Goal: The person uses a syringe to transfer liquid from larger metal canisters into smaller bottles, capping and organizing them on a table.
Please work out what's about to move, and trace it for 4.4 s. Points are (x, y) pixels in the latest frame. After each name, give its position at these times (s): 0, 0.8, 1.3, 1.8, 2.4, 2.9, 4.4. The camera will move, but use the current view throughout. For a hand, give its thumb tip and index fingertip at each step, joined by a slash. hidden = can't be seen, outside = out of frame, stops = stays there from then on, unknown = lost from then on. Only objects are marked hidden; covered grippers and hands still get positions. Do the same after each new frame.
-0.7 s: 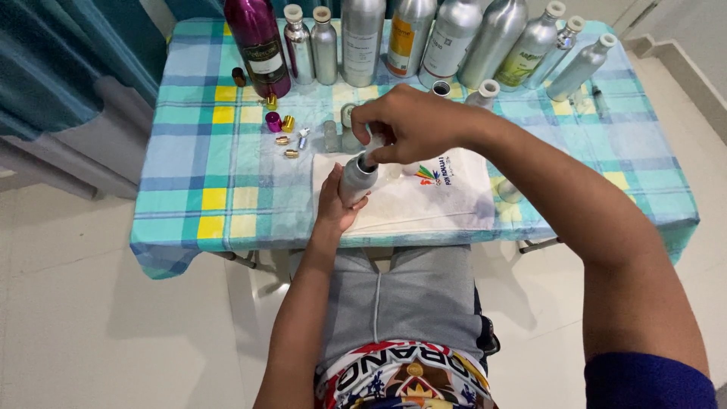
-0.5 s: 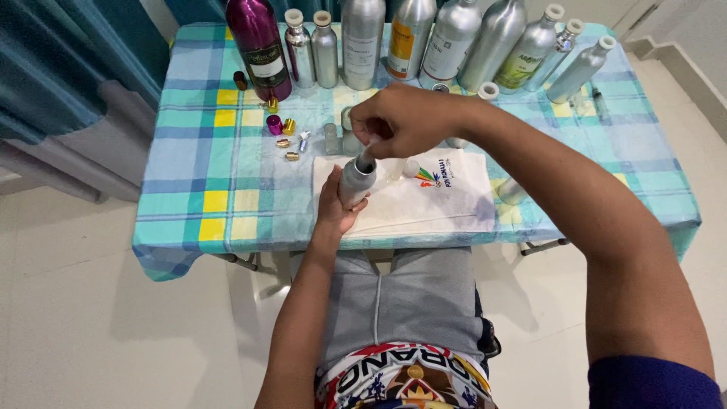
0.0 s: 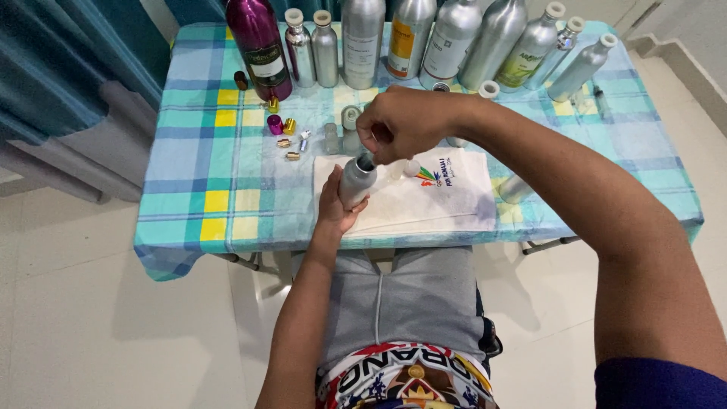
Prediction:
clear syringe with long needle: (374, 143) (375, 143) (372, 145) (383, 137) (464, 52) (450, 62) (436, 182)
right hand: (376, 159)/(380, 154) (383, 155)/(387, 146) (382, 152)/(391, 134) (385, 151)/(381, 136) outside/(450, 30) (473, 1)/(454, 52) (415, 189)/(414, 188)

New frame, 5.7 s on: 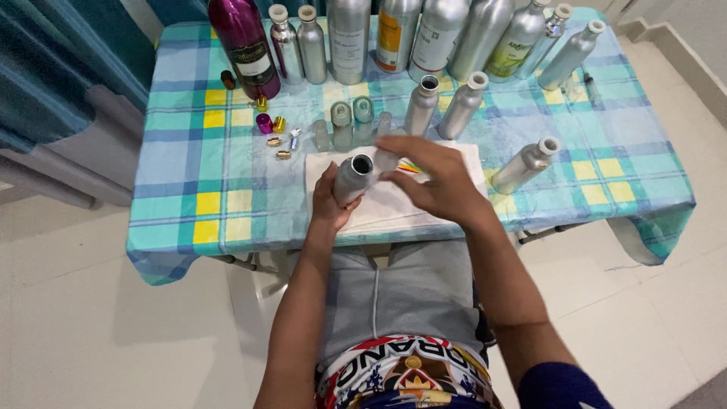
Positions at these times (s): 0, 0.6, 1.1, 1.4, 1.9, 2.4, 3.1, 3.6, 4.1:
white plastic bottle plug: (386, 160) (365, 173) (355, 164) (353, 166) (349, 172) stops
right hand: (381, 173)/(377, 144) (369, 187)/(352, 176) (365, 171)/(349, 150) (344, 176)/(365, 118) (333, 185)/(356, 158) (334, 189)/(362, 160) (345, 179)/(353, 154) (341, 185)/(359, 157) (350, 180)/(352, 147)

